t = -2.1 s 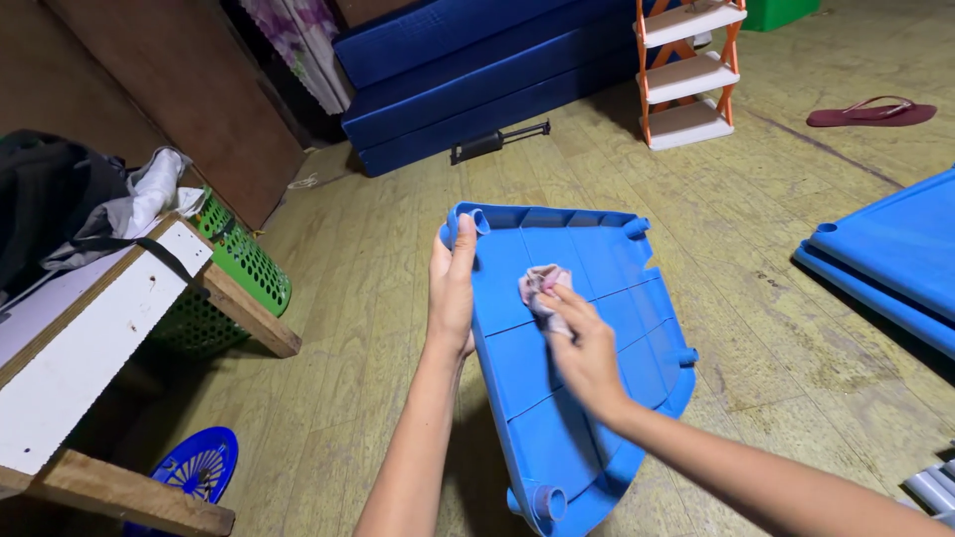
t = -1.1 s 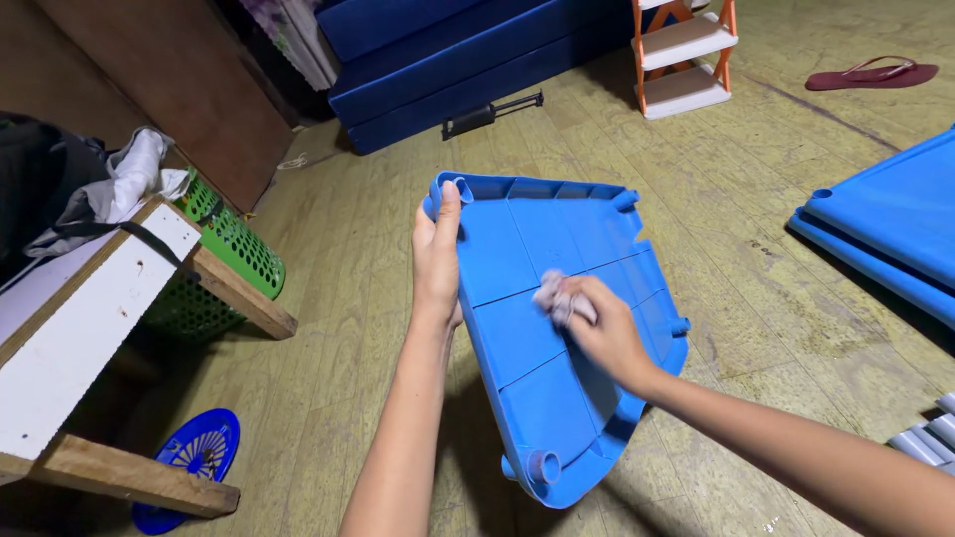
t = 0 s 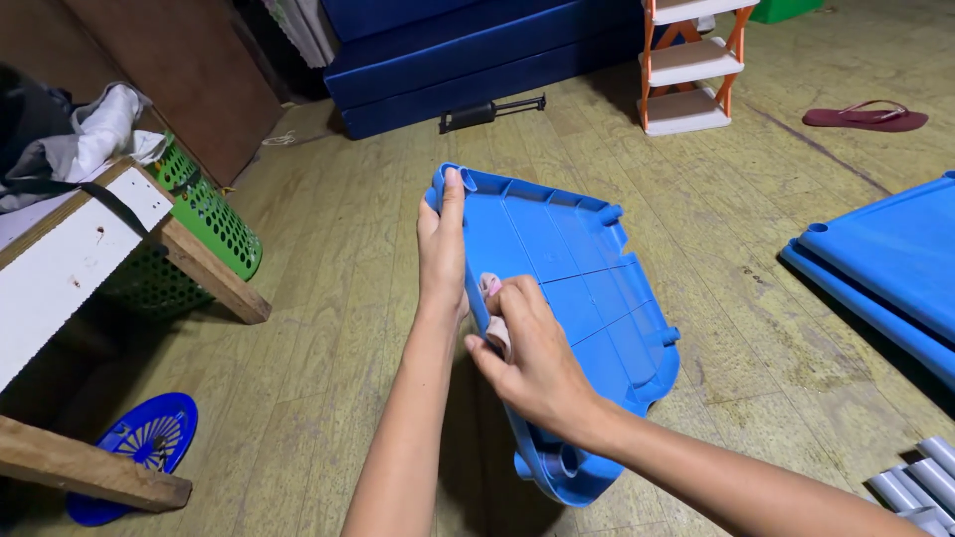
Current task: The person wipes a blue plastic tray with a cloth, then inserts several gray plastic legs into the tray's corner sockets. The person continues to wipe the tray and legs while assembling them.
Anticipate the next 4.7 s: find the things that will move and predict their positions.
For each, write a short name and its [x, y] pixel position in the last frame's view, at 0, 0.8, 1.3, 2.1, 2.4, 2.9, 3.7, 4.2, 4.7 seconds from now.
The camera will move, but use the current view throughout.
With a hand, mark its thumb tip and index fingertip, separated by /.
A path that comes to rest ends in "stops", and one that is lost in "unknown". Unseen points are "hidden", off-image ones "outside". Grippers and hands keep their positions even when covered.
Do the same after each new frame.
blue plastic tray: [560, 321] [604, 199] [608, 234] [560, 237] [570, 226] [582, 233] [575, 237] [576, 227] [583, 228]
pale pink cloth: [494, 310] [621, 134] [635, 112] [548, 254] [518, 268] [528, 311] [590, 249] [597, 212] [559, 234]
left hand: [449, 171]/[465, 186] [642, 258]/[583, 153] [641, 244]/[578, 142] [508, 190]/[502, 160] [492, 195]/[498, 167] [498, 197]/[497, 164] [519, 201]/[506, 163] [512, 198]/[501, 162] [505, 193]/[497, 162]
right hand: [468, 344]/[493, 311] [578, 135]/[607, 138] [591, 118]/[611, 126] [545, 282]/[534, 249] [513, 300]/[507, 275] [530, 328]/[524, 315] [583, 251]/[585, 235] [563, 225]/[578, 186] [546, 280]/[537, 237]

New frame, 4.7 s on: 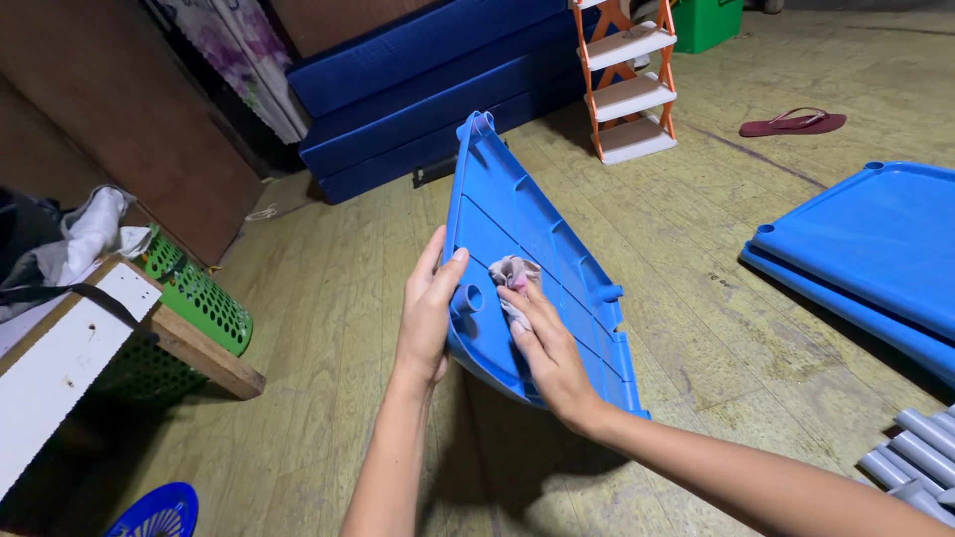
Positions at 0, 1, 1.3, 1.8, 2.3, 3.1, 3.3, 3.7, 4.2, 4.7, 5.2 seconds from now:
blue plastic tray: [534, 276] [592, 360] [578, 408] [574, 421] [563, 424] [571, 424] [571, 424] [581, 424] [568, 420] [560, 400] [576, 404]
pale pink cloth: [515, 283] hidden hidden [714, 432] [688, 394] [611, 381] [554, 493] [564, 476] [558, 424] [457, 480] [460, 418]
left hand: [460, 254]/[454, 226] [523, 328]/[509, 324] [556, 417]/[524, 367] [561, 464]/[538, 397] [559, 473]/[539, 405] [560, 479]/[541, 410] [558, 479]/[538, 410] [514, 453]/[504, 421] [445, 462]/[440, 440] [452, 476]/[437, 433] [463, 471]/[436, 439]
right hand: [509, 326]/[496, 288] [702, 256]/[705, 257] [686, 338]/[686, 341] [697, 368]/[703, 423] [671, 394]/[698, 402] [617, 391]/[611, 381] [581, 507]/[561, 493] [593, 411]/[581, 392] [558, 422]/[531, 393] [458, 485]/[438, 457] [449, 421]/[440, 407]

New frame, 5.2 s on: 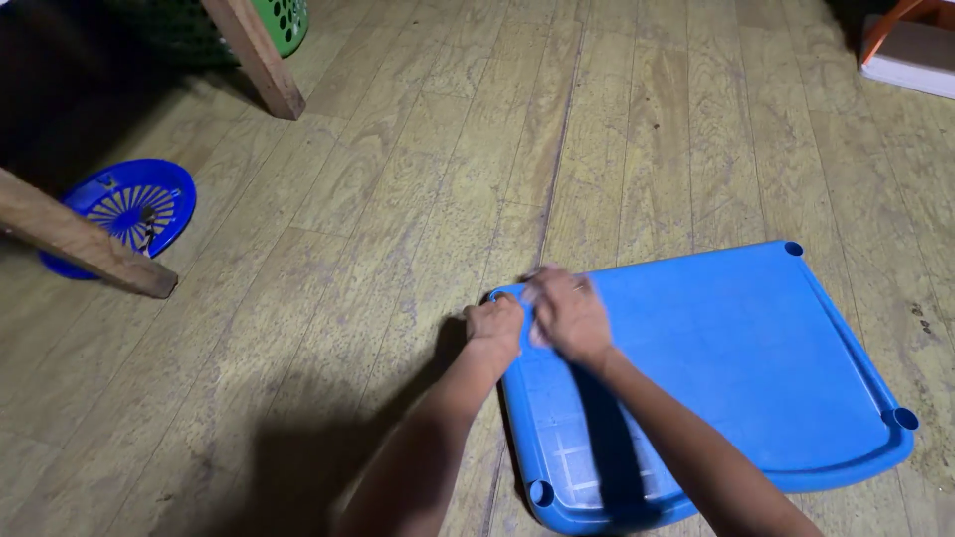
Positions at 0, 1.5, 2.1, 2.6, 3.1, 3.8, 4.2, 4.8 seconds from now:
blue plastic tray: [694, 380] [689, 388] [660, 381] [657, 373] [713, 374] [720, 379] [686, 374] [695, 390]
pale pink cloth: [549, 306] [797, 258] [816, 378] outside outside outside outside outside
left hand: [516, 352]/[503, 302] [619, 395]/[626, 309] [619, 395]/[630, 310] [640, 384]/[648, 343] [843, 506]/[855, 476] [857, 531]/[903, 494] [810, 493]/[850, 476] [840, 518]/[883, 475]
right hand: [541, 307]/[538, 283] [766, 269]/[783, 250] [740, 397]/[775, 361] [840, 509]/[836, 450] outside outside outside outside

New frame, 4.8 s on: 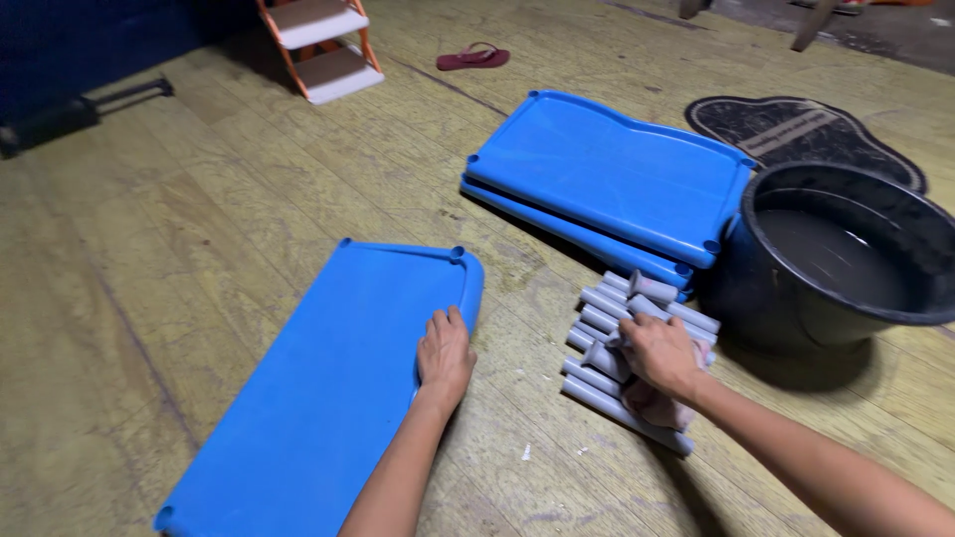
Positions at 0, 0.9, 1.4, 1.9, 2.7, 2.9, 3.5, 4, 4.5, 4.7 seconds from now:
blue plastic tray: [336, 395] [208, 405] [184, 466] [177, 465] [170, 496] [172, 508] [167, 533] outside [205, 386] [270, 362]
short gray flared plastic leg: [627, 340] [424, 168] [354, 221] [398, 267] [379, 284] [390, 293] [365, 317] [388, 322] [399, 364] [401, 409]
left hand: [465, 354]/[451, 313] [87, 364]/[145, 274] [311, 316]/[274, 251] [297, 315]/[266, 260] [309, 343]/[290, 278] [314, 364]/[294, 289] [298, 377]/[280, 301] [333, 396]/[315, 322] [305, 450]/[295, 348] [316, 443]/[313, 363]
right hand: [627, 349]/[624, 334] [450, 143]/[428, 159] [380, 211]/[377, 220] [393, 286]/[403, 259] [353, 315]/[357, 272] [358, 318]/[353, 299] [340, 364]/[374, 329] [374, 370]/[378, 372] [358, 401]/[339, 381] [386, 269]/[336, 308]

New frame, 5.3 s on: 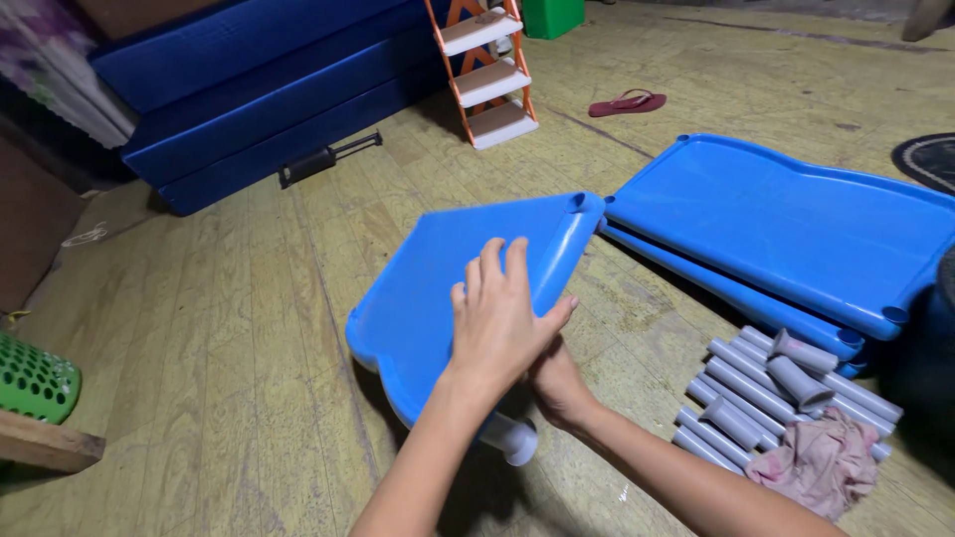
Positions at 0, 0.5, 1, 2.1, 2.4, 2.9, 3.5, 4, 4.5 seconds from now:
blue plastic tray: [455, 306] [502, 306] [494, 327] [402, 308] [364, 336] [312, 335] [296, 323] [319, 328] [322, 328]
short gray flared plastic leg: [510, 439] [546, 449] [517, 456] [408, 454] [372, 480] [355, 491] [315, 498] [245, 486] [243, 487]
short gray flared plastic leg: [798, 382] [798, 382] [798, 382] [511, 244] [389, 267] [234, 282] [221, 299] [310, 318] [338, 324]
left hand: [567, 307]/[520, 246] [568, 318]/[554, 257] [569, 328]/[570, 267] [440, 307]/[434, 234] [395, 304]/[350, 226] [306, 297]/[272, 246] [288, 313]/[256, 248] [326, 323]/[314, 268] [330, 326]/[335, 275]
right hand: [507, 333]/[503, 316] [528, 374]/[536, 331] [689, 356]/[702, 342] [528, 259]/[534, 232] [437, 282]/[442, 245] [320, 278]/[324, 248] [295, 285]/[312, 278] [356, 344]/[386, 320] [366, 342]/[377, 335]

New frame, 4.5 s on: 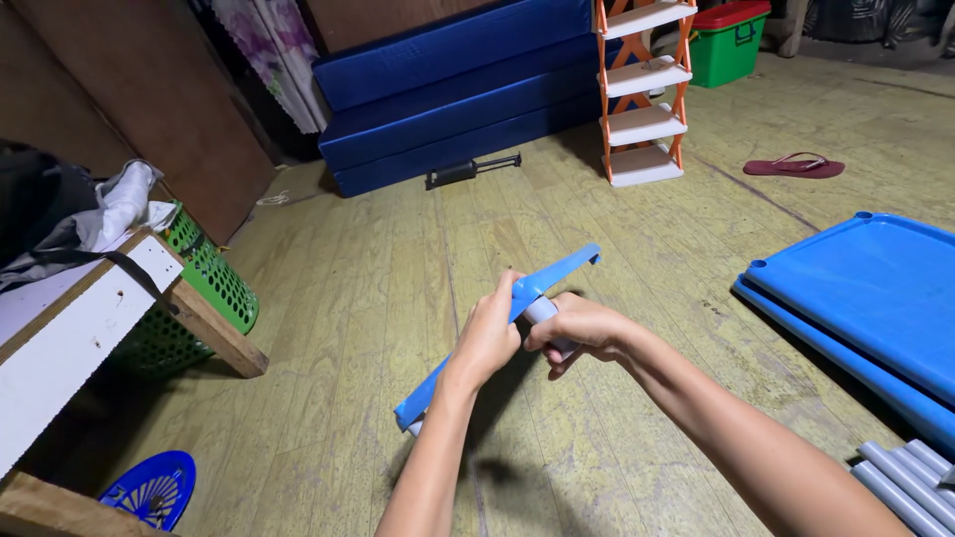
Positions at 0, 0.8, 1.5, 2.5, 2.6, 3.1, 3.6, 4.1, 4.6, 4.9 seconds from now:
blue plastic tray: [500, 321] [502, 321] [556, 252] [499, 233] [502, 233] [654, 238] [670, 231] [648, 219] [593, 244] [575, 255]
short gray flared plastic leg: [416, 428] [570, 373] [704, 324] [607, 272] [613, 281] [634, 350] [653, 331] [636, 323] [596, 330] [587, 330]
short gray flared plastic leg: [549, 321] [545, 356] hidden [660, 387] [651, 393] [594, 435] [637, 405] [614, 402] [567, 421] [551, 424]
short gray flared plastic leg: outside outside outside outside outside outside outside outside [720, 312] [614, 239]
left hand: [506, 321]/[521, 280] [500, 345]/[533, 291] [444, 244]/[435, 236] [449, 274]/[422, 260] [463, 270]/[441, 261] [598, 294]/[601, 255] [627, 286]/[634, 247] [607, 276]/[608, 234] [565, 276]/[550, 204] [554, 272]/[535, 203]
right hand: [533, 344]/[541, 341] [551, 268]/[548, 276] [541, 337]/[557, 325] [580, 386]/[576, 363] [586, 394]/[584, 370] [640, 400]/[636, 382] outside/[937, 468] outside [733, 308]/[751, 304] [632, 255]/[629, 225]

